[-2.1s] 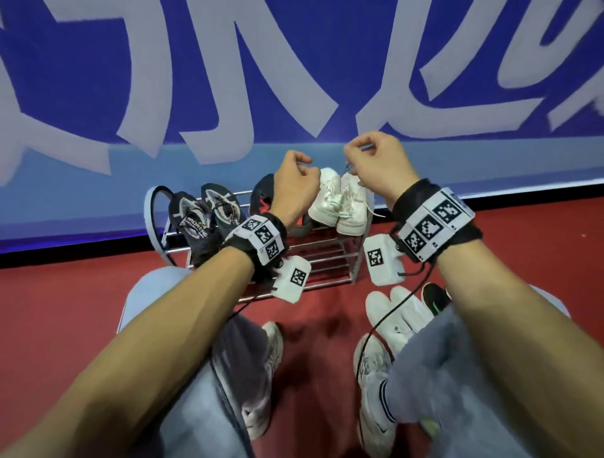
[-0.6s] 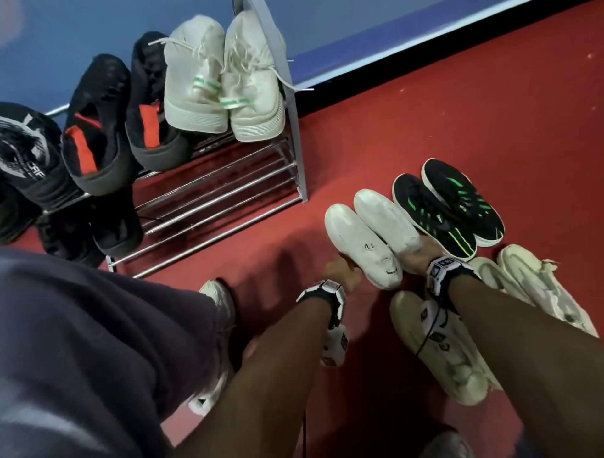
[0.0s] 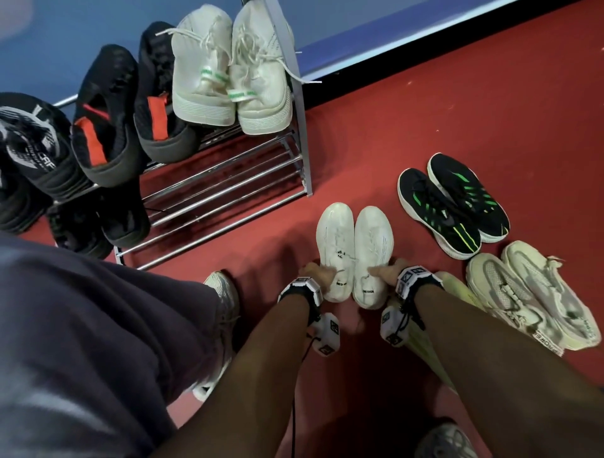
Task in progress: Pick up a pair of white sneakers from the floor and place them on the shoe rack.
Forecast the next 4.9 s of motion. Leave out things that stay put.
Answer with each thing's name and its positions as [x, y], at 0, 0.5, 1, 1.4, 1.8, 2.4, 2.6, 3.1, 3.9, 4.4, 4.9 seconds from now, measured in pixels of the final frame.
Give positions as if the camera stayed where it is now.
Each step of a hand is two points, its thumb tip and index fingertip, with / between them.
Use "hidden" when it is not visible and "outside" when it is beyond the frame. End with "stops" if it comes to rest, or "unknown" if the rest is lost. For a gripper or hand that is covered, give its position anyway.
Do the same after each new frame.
white sneaker: [336, 249] [355, 224] [383, 29] hidden hidden outside outside [64, 370] [118, 243] [147, 211] [158, 205]
white sneaker: [373, 255] [397, 234] [511, 71] hidden hidden outside outside [120, 318] [181, 232] [199, 205] [196, 192]
left hand: [335, 267]/[328, 272] [345, 266]/[339, 255] [341, 168]/[330, 136] [171, 73]/[176, 9] [52, 85]/[43, 23] outside outside [101, 389]/[92, 393] [136, 247]/[141, 246] [159, 215]/[153, 200] [157, 196]/[162, 201]
right hand: [367, 270]/[387, 266] [401, 263]/[399, 249] [439, 165]/[443, 116] outside outside outside [23, 186]/outside [143, 323]/[173, 279] [208, 236]/[206, 228] [220, 203]/[224, 197] [211, 182]/[237, 171]

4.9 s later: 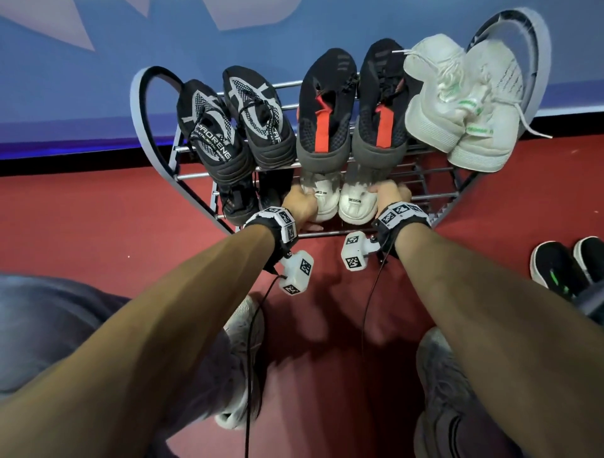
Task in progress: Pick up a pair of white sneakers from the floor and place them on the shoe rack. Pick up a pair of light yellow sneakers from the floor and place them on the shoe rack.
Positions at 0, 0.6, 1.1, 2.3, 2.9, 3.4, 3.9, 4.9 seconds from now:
white sneaker: [323, 196] [316, 192] [315, 190] [315, 191] [314, 186] stops
white sneaker: [359, 196] [346, 195] [343, 193] [345, 194] [350, 184] stops
left hand: [316, 187]/[313, 192] [302, 188]/[295, 196] [300, 193]/[296, 195] [302, 192]/[296, 196] [317, 228]/[300, 209] [492, 30]/[485, 58] outside [533, 391]/[511, 386]
right hand: [369, 191]/[388, 188] [356, 190]/[358, 187] [358, 185]/[361, 177] [351, 192]/[358, 185] [371, 212]/[376, 214] outside/[588, 16] outside outside

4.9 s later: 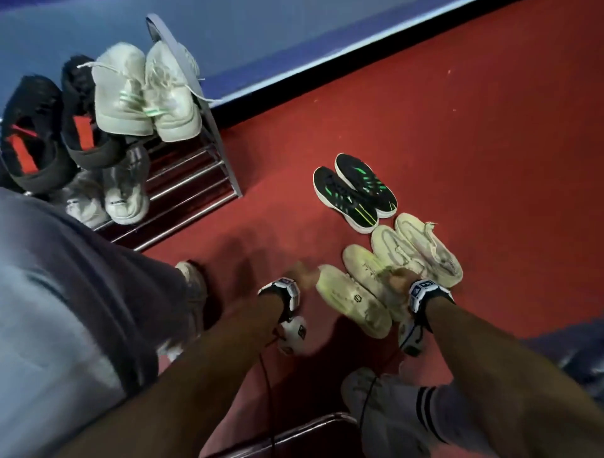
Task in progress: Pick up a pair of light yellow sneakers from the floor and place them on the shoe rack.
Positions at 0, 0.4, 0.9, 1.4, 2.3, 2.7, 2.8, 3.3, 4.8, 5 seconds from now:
light yellow sneaker: [353, 301] [348, 297] [312, 282] [307, 278] [314, 252] [324, 171] [305, 137] outside hidden [117, 241]
light yellow sneaker: [372, 274] [362, 269] [341, 284] [335, 283] [344, 261] [366, 187] [352, 158] outside hidden [169, 235]
left hand: [321, 270]/[316, 276] [333, 298]/[330, 301] [309, 282]/[299, 277] [319, 297]/[301, 293] [312, 293]/[307, 271] [306, 231]/[306, 194] [294, 205]/[289, 163] [130, 23]/outside unknown
right hand: [386, 278]/[394, 279] [368, 273]/[383, 275] [341, 286]/[357, 282] [348, 288]/[351, 279] [353, 282]/[354, 259] [363, 217]/[369, 183] [349, 195]/[359, 151] [256, 23]/outside unknown

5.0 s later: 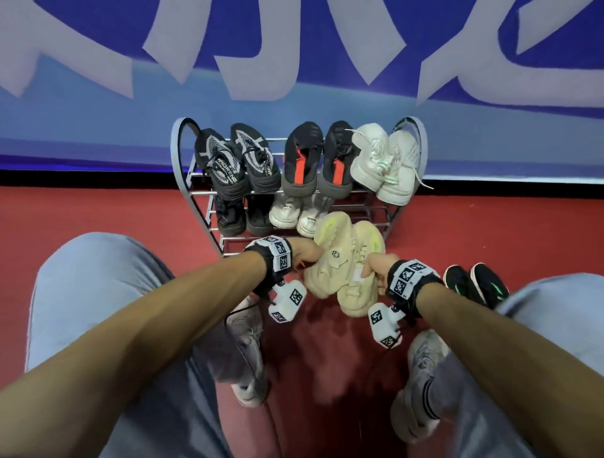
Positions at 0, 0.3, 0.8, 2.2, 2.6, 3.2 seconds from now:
light yellow sneaker: [329, 254] [340, 232] [352, 213] stops
light yellow sneaker: [361, 268] [371, 240] [375, 226] [371, 223] [369, 222] [373, 214]
left hand: [322, 256]/[321, 264] [341, 228]/[329, 236] [350, 209]/[345, 215] [348, 225]/[340, 225] [345, 221]/[334, 212] [361, 227]/[359, 216]
right hand: [362, 280]/[368, 274] [371, 252]/[376, 248] [382, 221]/[384, 221] [372, 227]/[381, 224] [370, 225]/[379, 224] [391, 229]/[388, 230]

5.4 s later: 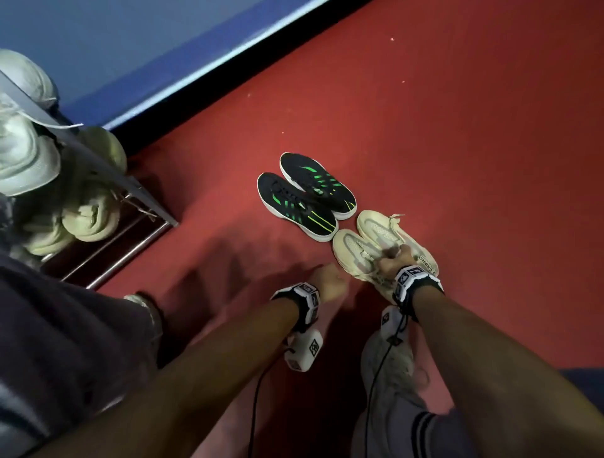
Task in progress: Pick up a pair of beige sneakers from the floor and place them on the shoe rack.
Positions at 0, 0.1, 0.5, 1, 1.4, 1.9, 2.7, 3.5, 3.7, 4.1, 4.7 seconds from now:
beige sneaker with pink patches: [361, 259] [362, 260] [346, 283] [330, 281] [310, 289] [270, 243] outside hidden hidden outside outside
beige sneaker with pink patches: [396, 241] [396, 242] [382, 251] [367, 276] [345, 290] [330, 224] outside outside hidden outside outside
left hand: [346, 284]/[340, 289] [344, 289]/[339, 293] [335, 292]/[327, 300] [334, 293]/[322, 298] [309, 305]/[298, 298] [271, 248]/[273, 248] outside unknown
right hand: [376, 262]/[393, 252] [378, 259]/[395, 258] [364, 283]/[371, 272] [363, 279]/[382, 274] [340, 299]/[347, 299] [328, 235]/[334, 229] outside outside outside outside outside

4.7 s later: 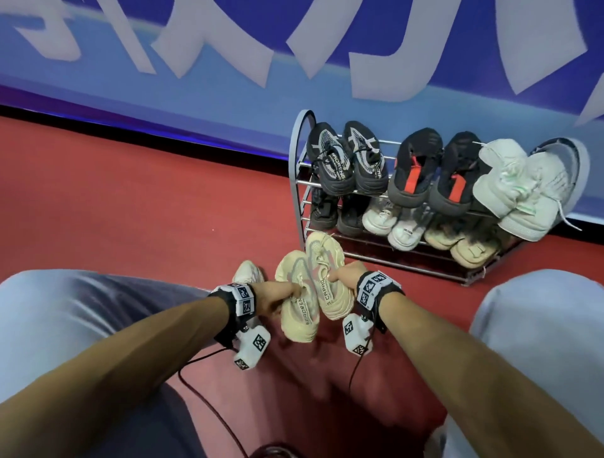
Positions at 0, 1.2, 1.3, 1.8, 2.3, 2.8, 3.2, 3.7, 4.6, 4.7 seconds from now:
beige sneaker with pink patches: [298, 296] [329, 252] [329, 251] [334, 245] [330, 241] [320, 240] [325, 240] stops
beige sneaker with pink patches: [329, 275] [353, 261] [352, 261] [357, 251] [352, 249] [342, 247] stops
left hand: [299, 301]/[294, 302] [329, 253]/[326, 249] [328, 262]/[327, 252] [336, 254]/[333, 247] [329, 253]/[327, 250] [322, 254]/[318, 248] [324, 259]/[326, 248] [323, 256]/[325, 249] [319, 264]/[321, 245] [320, 265]/[323, 245]
right hand: [324, 280]/[338, 275] [352, 263]/[359, 254] [352, 266]/[360, 255] [356, 252]/[365, 252] [353, 254]/[359, 245] [342, 251]/[347, 246] [347, 246]/[355, 243] [352, 243]/[352, 241] [350, 248]/[353, 242] [349, 249]/[353, 242]

